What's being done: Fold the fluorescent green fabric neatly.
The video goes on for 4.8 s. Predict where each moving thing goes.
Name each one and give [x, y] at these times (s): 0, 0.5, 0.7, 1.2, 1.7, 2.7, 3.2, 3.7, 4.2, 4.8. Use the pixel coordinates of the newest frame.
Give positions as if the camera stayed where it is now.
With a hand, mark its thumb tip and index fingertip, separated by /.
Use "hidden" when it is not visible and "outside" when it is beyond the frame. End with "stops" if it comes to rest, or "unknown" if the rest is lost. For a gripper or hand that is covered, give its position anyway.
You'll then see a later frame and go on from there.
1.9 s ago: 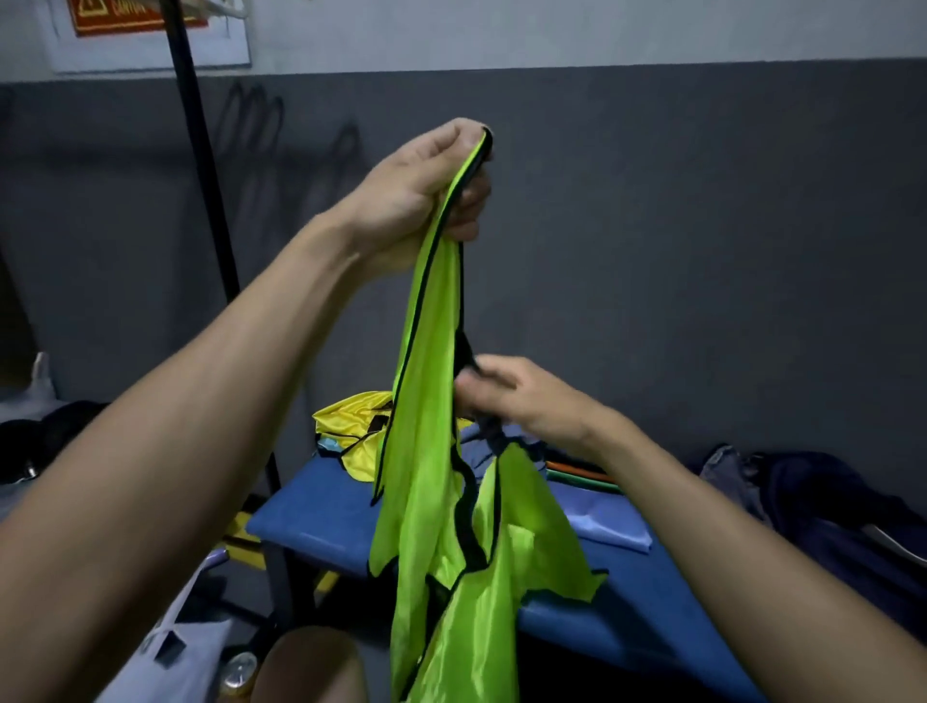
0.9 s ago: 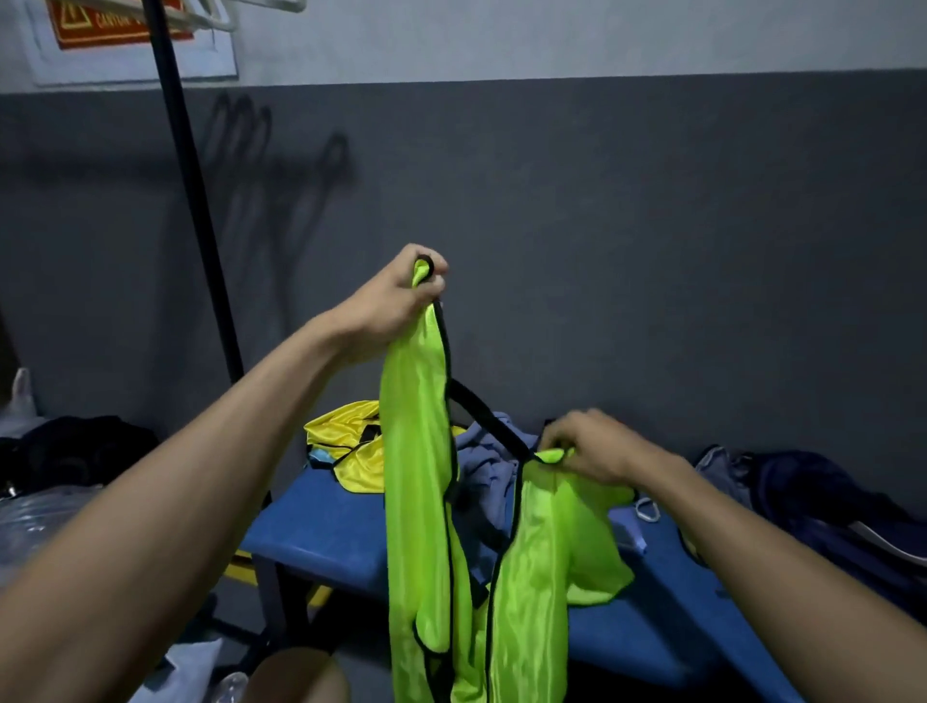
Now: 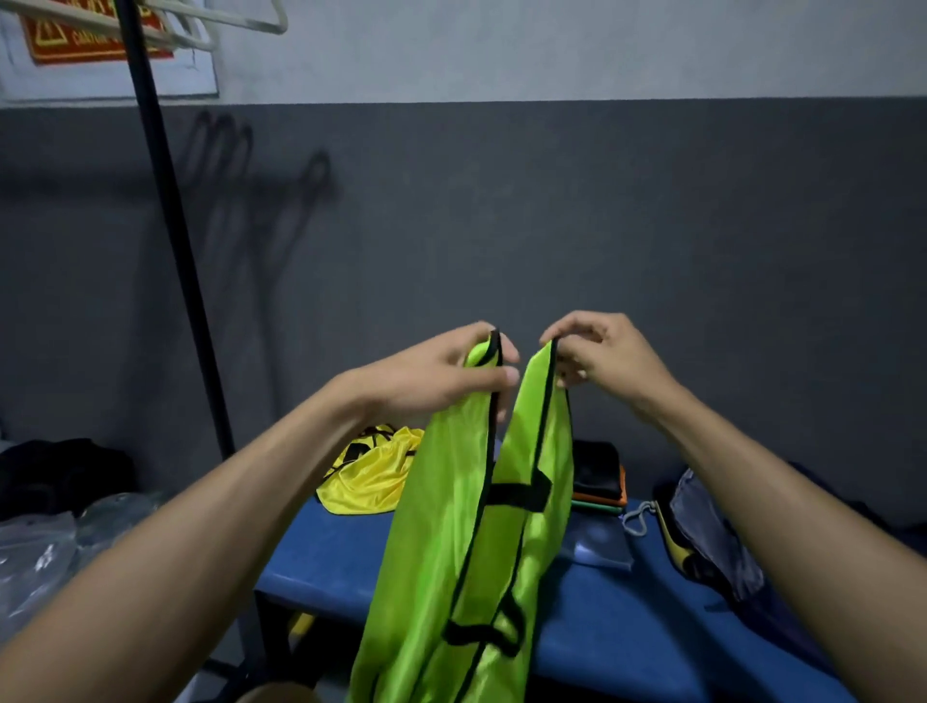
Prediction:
fluorescent green vest with black trim: [466, 536] [488, 539] [484, 547] [485, 546] [505, 545] [510, 539] [488, 528] [464, 518] [521, 524] [476, 530]
left hand: [516, 375]/[512, 372] [511, 356]/[520, 397] [514, 374]/[524, 375] [487, 368]/[494, 356] [516, 403]/[510, 413] [457, 433]/[423, 433] [381, 435]/[362, 450] [377, 383]/[364, 401] [374, 391]/[366, 393] [367, 318]/[375, 307]
right hand: [566, 347]/[546, 348] [546, 351]/[523, 351] [520, 355]/[505, 353] [499, 372]/[508, 380] [532, 369]/[548, 369] [570, 329]/[564, 323] [595, 331]/[592, 325] [650, 352]/[647, 345] [692, 334]/[669, 314] [685, 430]/[662, 413]

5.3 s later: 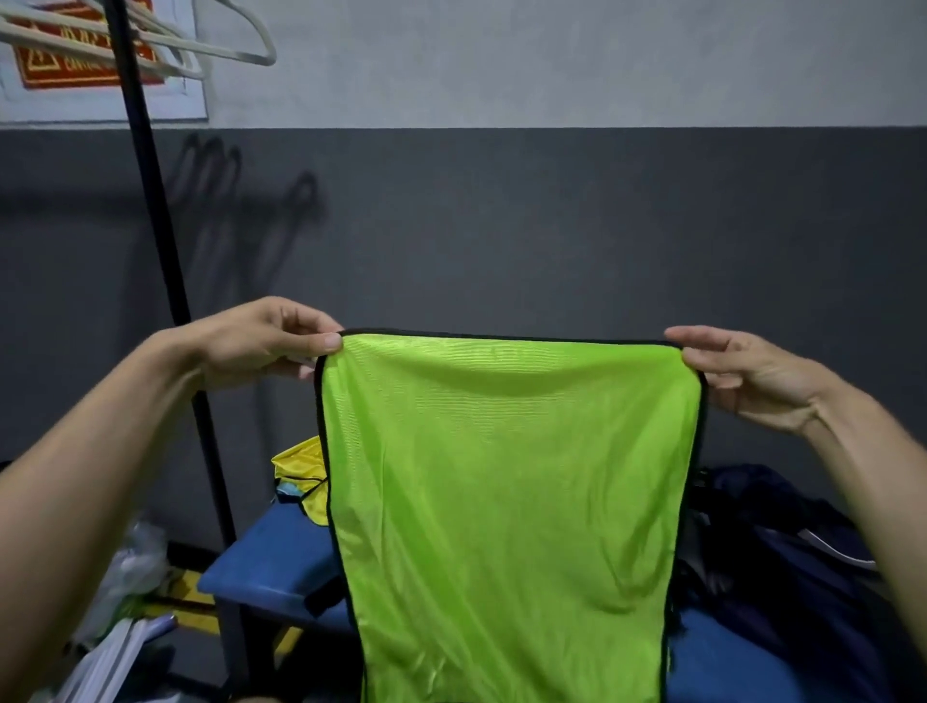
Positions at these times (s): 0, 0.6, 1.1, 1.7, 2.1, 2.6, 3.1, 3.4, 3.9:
fluorescent green vest with black trim: [507, 515] [464, 562] [466, 567] [478, 583] [497, 556] [529, 550] [489, 523] [478, 524] [491, 537]
left hand: [342, 346]/[346, 356] [484, 374]/[475, 364] [495, 371]/[479, 365] [482, 358]/[494, 376] [475, 371]/[479, 358] [504, 461]/[499, 422] [465, 379]/[443, 350] [473, 341]/[424, 330] [436, 388]/[418, 388]
right hand: [703, 362]/[665, 338] [489, 373]/[504, 358] [497, 375]/[511, 366] [485, 383]/[504, 373] [539, 369]/[536, 357] [557, 361]/[550, 341] [578, 372]/[571, 353] [554, 381]/[536, 372] [561, 368]/[551, 357]

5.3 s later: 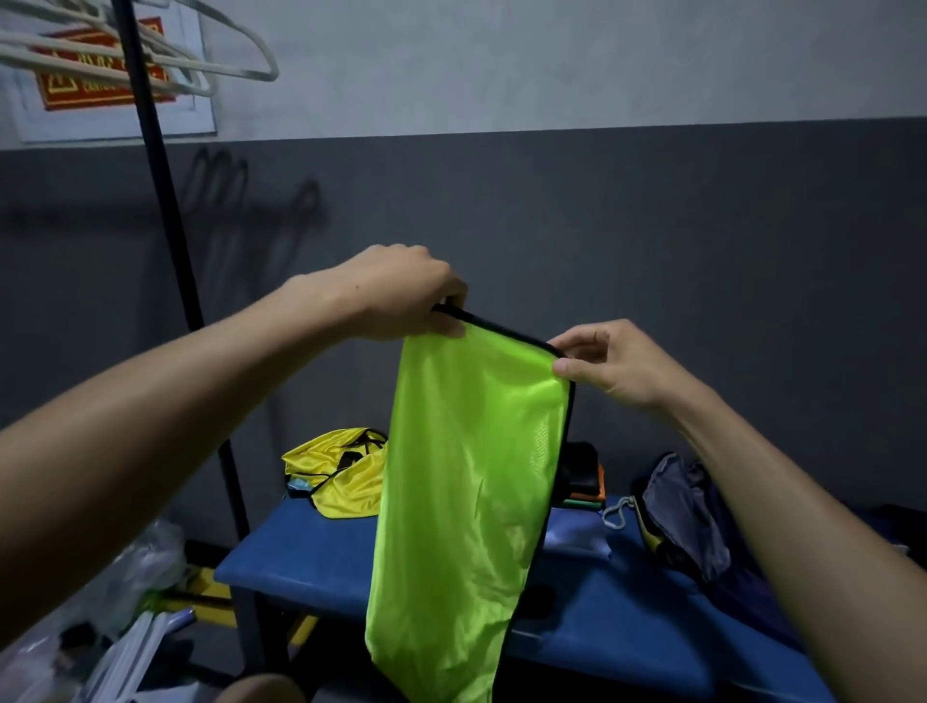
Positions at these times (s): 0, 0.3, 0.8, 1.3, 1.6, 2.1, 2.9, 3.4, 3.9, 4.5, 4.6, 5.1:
fluorescent green vest with black trim: [466, 500] [484, 502] [649, 477] [524, 474] [453, 548] [449, 581] [463, 581] [465, 559] [473, 557] [476, 553] [476, 555] [480, 560]
left hand: [462, 327]/[451, 308] [478, 321]/[461, 312] [688, 251]/[682, 267] [416, 405]/[412, 419] [349, 477]/[344, 489] [403, 526]/[403, 514] [502, 548]/[482, 548] [587, 597]/[577, 577] [599, 544]/[591, 554] [624, 521]/[613, 547] [633, 528]/[617, 564] [658, 593]/[652, 576]
right hand: [553, 367]/[546, 354] [564, 355]/[570, 363] [698, 235]/[701, 231] [462, 386]/[462, 386] [402, 459]/[402, 454] [396, 467]/[387, 455] [654, 591]/[679, 603] [654, 575]/[681, 587] [655, 550]/[662, 560] [672, 598]/[685, 613] [675, 619]/[680, 622] [663, 587]/[661, 584]

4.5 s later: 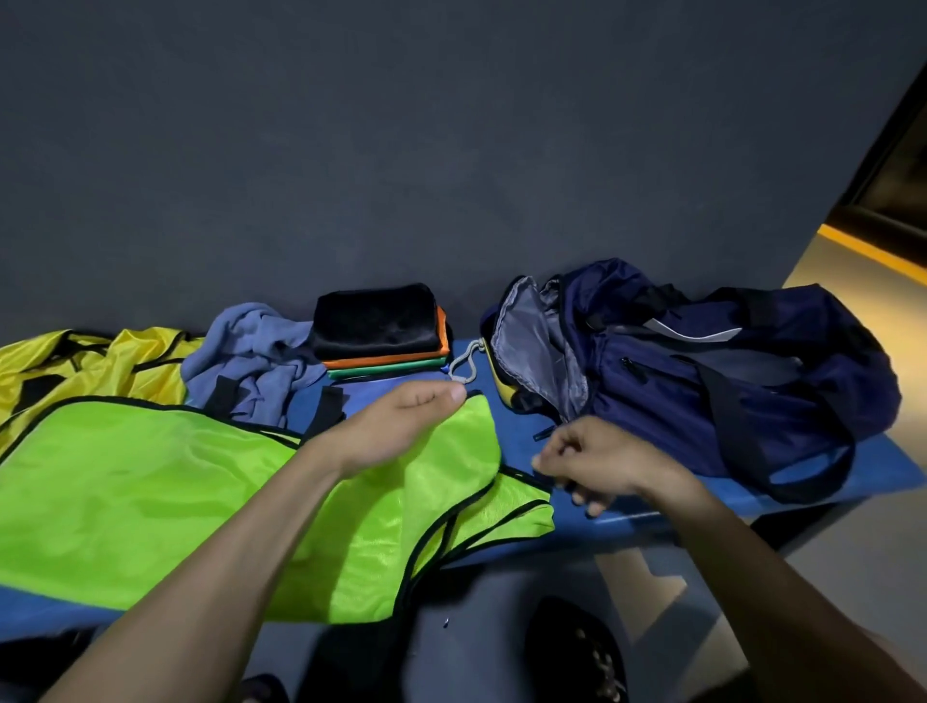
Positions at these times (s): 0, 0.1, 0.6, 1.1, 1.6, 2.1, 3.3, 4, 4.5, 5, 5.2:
fluorescent green vest with black trim: [253, 500] [257, 501] [264, 506] [252, 506] [261, 501] [262, 504] [268, 506] [287, 523] [295, 521] [276, 520] [274, 520]
left hand: [465, 392]/[454, 429] [477, 403]/[463, 444] [513, 470]/[505, 445] [492, 403]/[486, 419] [483, 390]/[480, 407] [496, 408]/[502, 403] [482, 422]/[492, 405] [373, 445]/[398, 419] [360, 416]/[367, 412] [501, 519]/[466, 498] [512, 554]/[481, 511]
right hand: [529, 460]/[544, 470] [534, 481]/[539, 480] [519, 452]/[516, 451] [509, 468]/[524, 437] [535, 479]/[556, 475] [503, 419]/[494, 432] [553, 402]/[559, 442] [580, 388]/[583, 407] [582, 392]/[583, 417] [577, 389]/[580, 409] [577, 386]/[577, 405]

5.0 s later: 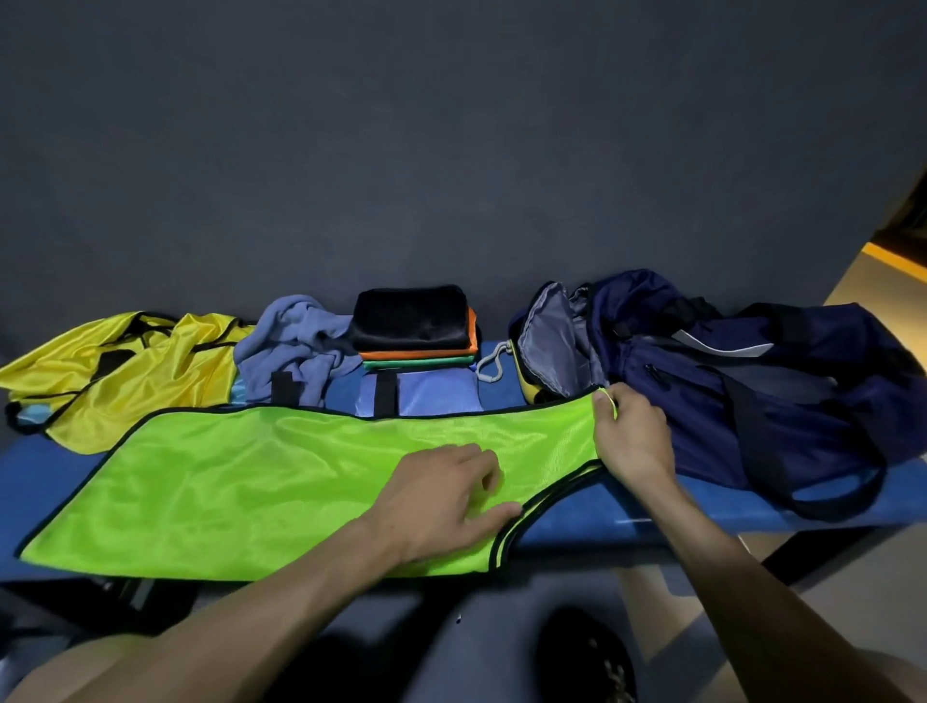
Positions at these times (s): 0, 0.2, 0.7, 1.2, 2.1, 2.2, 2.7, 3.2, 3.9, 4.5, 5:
fluorescent green vest with black trim: [311, 490] [309, 490] [313, 490] [364, 494] [360, 492] [367, 493] [355, 508] [307, 504] [295, 499] [314, 506] [302, 503]
left hand: [518, 506]/[486, 485] [527, 542]/[499, 499] [516, 532]/[491, 512] [482, 502]/[489, 457] [502, 513]/[521, 459] [517, 515]/[535, 445] [384, 416]/[400, 409] [217, 438]/[211, 433] [234, 402]/[230, 418] [236, 412]/[236, 443] [199, 406]/[179, 441]
right hand: [599, 392]/[601, 411] [599, 389]/[599, 408] [597, 387]/[599, 406] [648, 374]/[644, 394] [649, 370]/[647, 402] [663, 373]/[663, 409] [441, 343]/[445, 370] [275, 379]/[288, 402] [274, 359]/[286, 380] [327, 423]/[326, 401] [353, 422]/[371, 421]

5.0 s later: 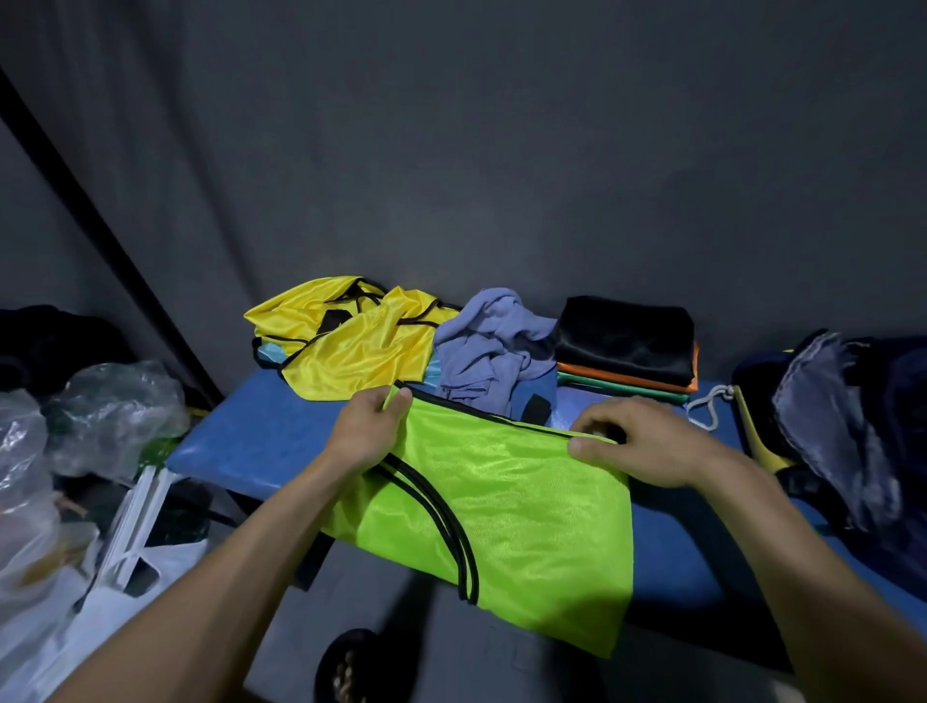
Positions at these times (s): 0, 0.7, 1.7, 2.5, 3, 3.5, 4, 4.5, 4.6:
fluorescent green vest with black trim: [492, 515] [476, 510] [481, 507] [482, 509] [497, 509] [491, 513] [419, 508] [399, 485] [395, 484]
left hand: [409, 385]/[390, 415] [381, 385]/[364, 409] [557, 521]/[573, 454] [512, 499]/[507, 426] [477, 482]/[458, 414] [546, 521]/[543, 436] [415, 366]/[433, 404] [385, 401]/[371, 420] [378, 397]/[362, 419]
right hand: [565, 447]/[575, 447] [581, 435]/[588, 442] [617, 425]/[625, 427] [574, 472]/[588, 497] [603, 449]/[624, 491] [571, 475]/[579, 433] [405, 411]/[419, 380] [395, 465]/[383, 416] [399, 491]/[393, 450]

